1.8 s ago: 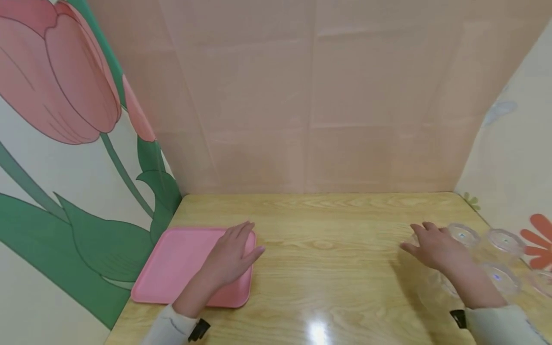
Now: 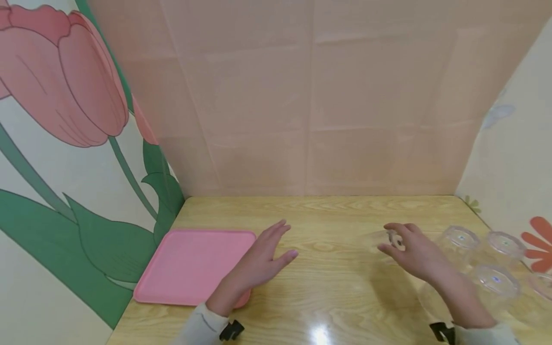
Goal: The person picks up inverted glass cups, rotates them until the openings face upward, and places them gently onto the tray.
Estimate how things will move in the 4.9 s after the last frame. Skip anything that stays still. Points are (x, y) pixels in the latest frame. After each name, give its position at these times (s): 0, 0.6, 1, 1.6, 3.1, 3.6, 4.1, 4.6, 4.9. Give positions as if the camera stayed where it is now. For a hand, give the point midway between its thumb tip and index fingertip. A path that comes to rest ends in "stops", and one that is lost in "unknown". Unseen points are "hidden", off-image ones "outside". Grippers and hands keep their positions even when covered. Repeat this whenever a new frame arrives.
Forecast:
clear glass cup: (381, 245) (355, 242) (339, 242) (325, 238) (318, 235) (305, 231) (285, 230) (264, 232) (252, 232)
left hand: (304, 237) (312, 234) (317, 232) (324, 232) (329, 230) (317, 226) (296, 224) (277, 225) (265, 224)
right hand: (391, 236) (369, 232) (359, 230) (345, 227) (339, 226) (349, 225) (368, 229) (384, 234) (396, 244)

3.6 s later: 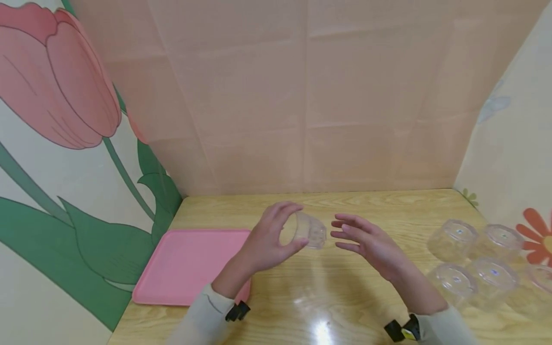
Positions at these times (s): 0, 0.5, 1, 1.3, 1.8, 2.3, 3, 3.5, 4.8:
clear glass cup: (304, 231) (284, 230) (263, 233) (250, 232) (234, 231) (221, 230) (202, 230) (193, 229) (176, 235)
left hand: (316, 224) (295, 223) (276, 224) (263, 224) (247, 221) (234, 221) (215, 220) (204, 218) (188, 221)
right hand: (348, 222) (367, 226) (383, 231) (395, 240) (417, 248) (433, 256) (439, 270) (441, 273) (440, 275)

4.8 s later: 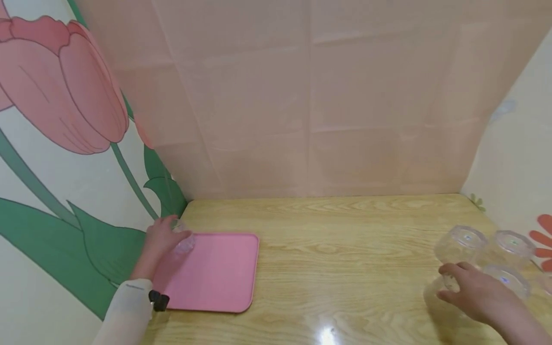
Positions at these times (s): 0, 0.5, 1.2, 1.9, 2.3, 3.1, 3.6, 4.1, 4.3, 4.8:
clear glass cup: (448, 293) (446, 293) (445, 293) (443, 291) (432, 281) (403, 260) (379, 253) (358, 251) (349, 250) (331, 248)
left hand: (192, 225) (193, 224) (191, 223) (194, 215) (204, 213) (227, 216) (245, 220) (264, 221) (271, 221) (291, 221)
right hand: (447, 282) (446, 282) (447, 283) (447, 282) (439, 271) (411, 249) (396, 240) (379, 237) (372, 237) (353, 237)

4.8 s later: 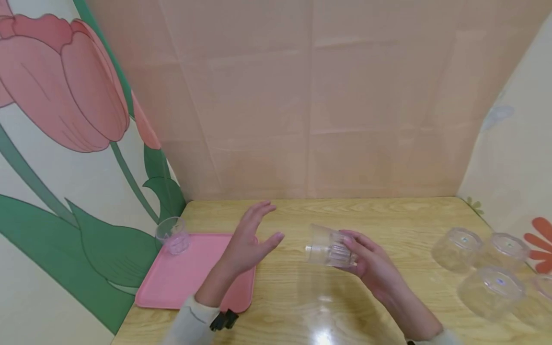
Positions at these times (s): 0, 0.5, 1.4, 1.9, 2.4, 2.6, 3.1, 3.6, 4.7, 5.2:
clear glass cup: (331, 246) (322, 241) (314, 240) (313, 240) (312, 240) (310, 241) (296, 239) (279, 239) (250, 239) (236, 238)
left hand: (290, 221) (307, 225) (322, 227) (324, 229) (324, 228) (323, 229) (311, 228) (295, 227) (267, 228) (254, 228)
right hand: (352, 237) (343, 232) (335, 231) (335, 231) (333, 231) (331, 232) (341, 235) (358, 231) (402, 229) (424, 235)

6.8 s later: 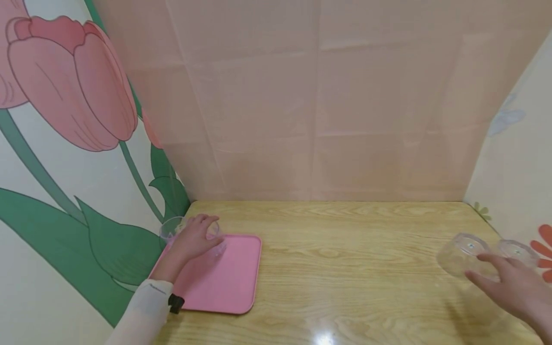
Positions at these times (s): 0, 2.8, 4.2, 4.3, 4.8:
clear glass cup: (492, 297) (483, 289) (412, 265) (409, 265) (392, 260)
left hand: (231, 228) (235, 220) (251, 220) (253, 220) (259, 220)
right hand: (484, 263) (486, 276) (431, 251) (428, 251) (413, 247)

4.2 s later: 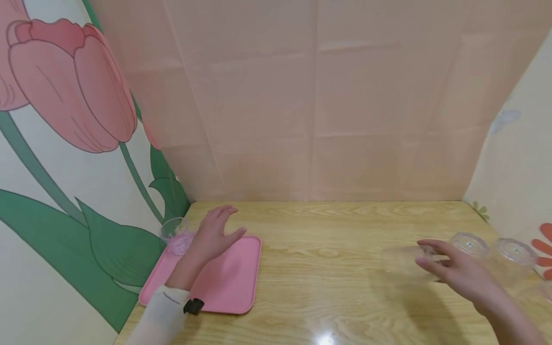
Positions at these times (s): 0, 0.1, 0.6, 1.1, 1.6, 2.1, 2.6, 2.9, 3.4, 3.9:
clear glass cup: (409, 264) (405, 263) (388, 260) (375, 257) (361, 255) (347, 252) (335, 250) (329, 249) (321, 248) (315, 245)
left hand: (251, 220) (252, 221) (259, 221) (266, 224) (275, 227) (286, 229) (299, 232) (305, 235) (312, 236) (316, 237)
right hand: (430, 251) (427, 251) (412, 247) (396, 244) (380, 244) (366, 241) (356, 238) (351, 238) (343, 238) (339, 236)

